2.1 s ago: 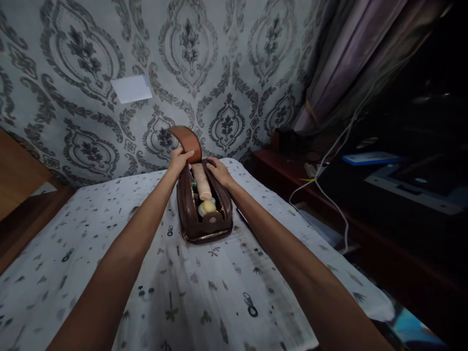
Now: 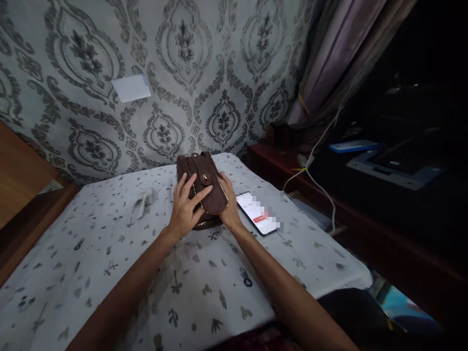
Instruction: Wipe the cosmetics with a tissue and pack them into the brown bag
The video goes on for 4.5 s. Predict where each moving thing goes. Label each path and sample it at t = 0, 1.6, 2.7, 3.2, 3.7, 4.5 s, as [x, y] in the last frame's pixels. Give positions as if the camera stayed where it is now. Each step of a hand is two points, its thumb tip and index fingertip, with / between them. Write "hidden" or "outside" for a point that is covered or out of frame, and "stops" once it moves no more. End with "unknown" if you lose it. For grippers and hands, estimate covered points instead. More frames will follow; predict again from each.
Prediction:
right hand: [210, 191]/[209, 176] [213, 189]/[213, 177] [196, 201]/[211, 177] stops

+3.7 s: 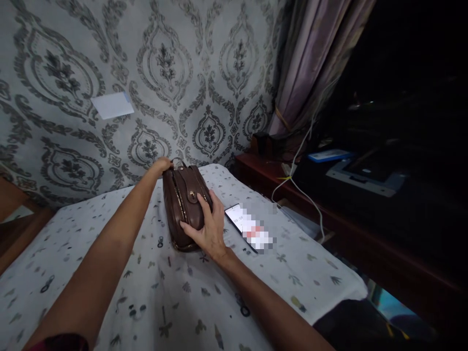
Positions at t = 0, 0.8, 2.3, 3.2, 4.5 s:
left hand: [177, 159]/[174, 158] [191, 164]/[186, 163] [189, 164]/[182, 163] [189, 159]/[185, 162] [173, 162]/[172, 166]

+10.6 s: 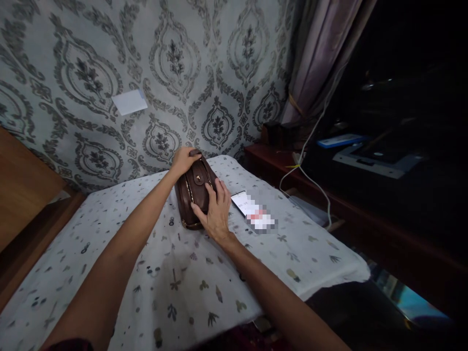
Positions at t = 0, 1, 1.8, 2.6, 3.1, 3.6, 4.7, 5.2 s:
left hand: [200, 156]/[198, 159] [186, 161]/[183, 160] [182, 163]/[177, 166] [203, 160]/[197, 160] [206, 160]/[198, 160] [190, 162]/[184, 162] [187, 166]/[184, 169] unknown
right hand: [193, 202]/[205, 184] [194, 201]/[203, 184] [194, 202]/[202, 183] [199, 201]/[208, 182] [197, 202]/[206, 183] [196, 203]/[203, 185] [197, 203]/[204, 184] [206, 197]/[215, 182]

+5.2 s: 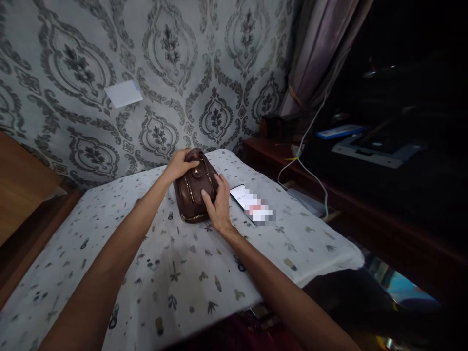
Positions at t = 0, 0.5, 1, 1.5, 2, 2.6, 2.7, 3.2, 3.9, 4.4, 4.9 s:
right hand: [205, 190]/[213, 175] [207, 188]/[218, 170] [215, 186]/[212, 171] [216, 185]/[214, 171] [199, 200]/[219, 173] stops

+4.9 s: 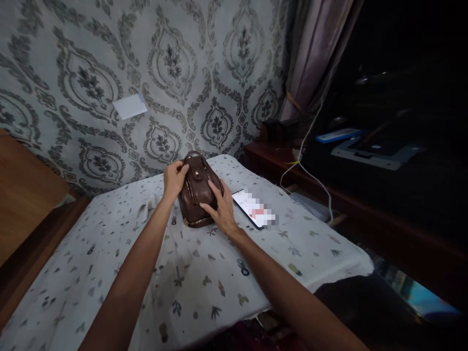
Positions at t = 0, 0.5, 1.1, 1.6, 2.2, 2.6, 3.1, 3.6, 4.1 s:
left hand: [188, 165]/[185, 173] [182, 165]/[185, 170] [186, 170]/[187, 176] [185, 170]/[187, 176] [188, 176]/[190, 175] [186, 172]/[189, 176] [196, 172]/[196, 164] [207, 165]/[207, 166] [203, 164]/[202, 166]

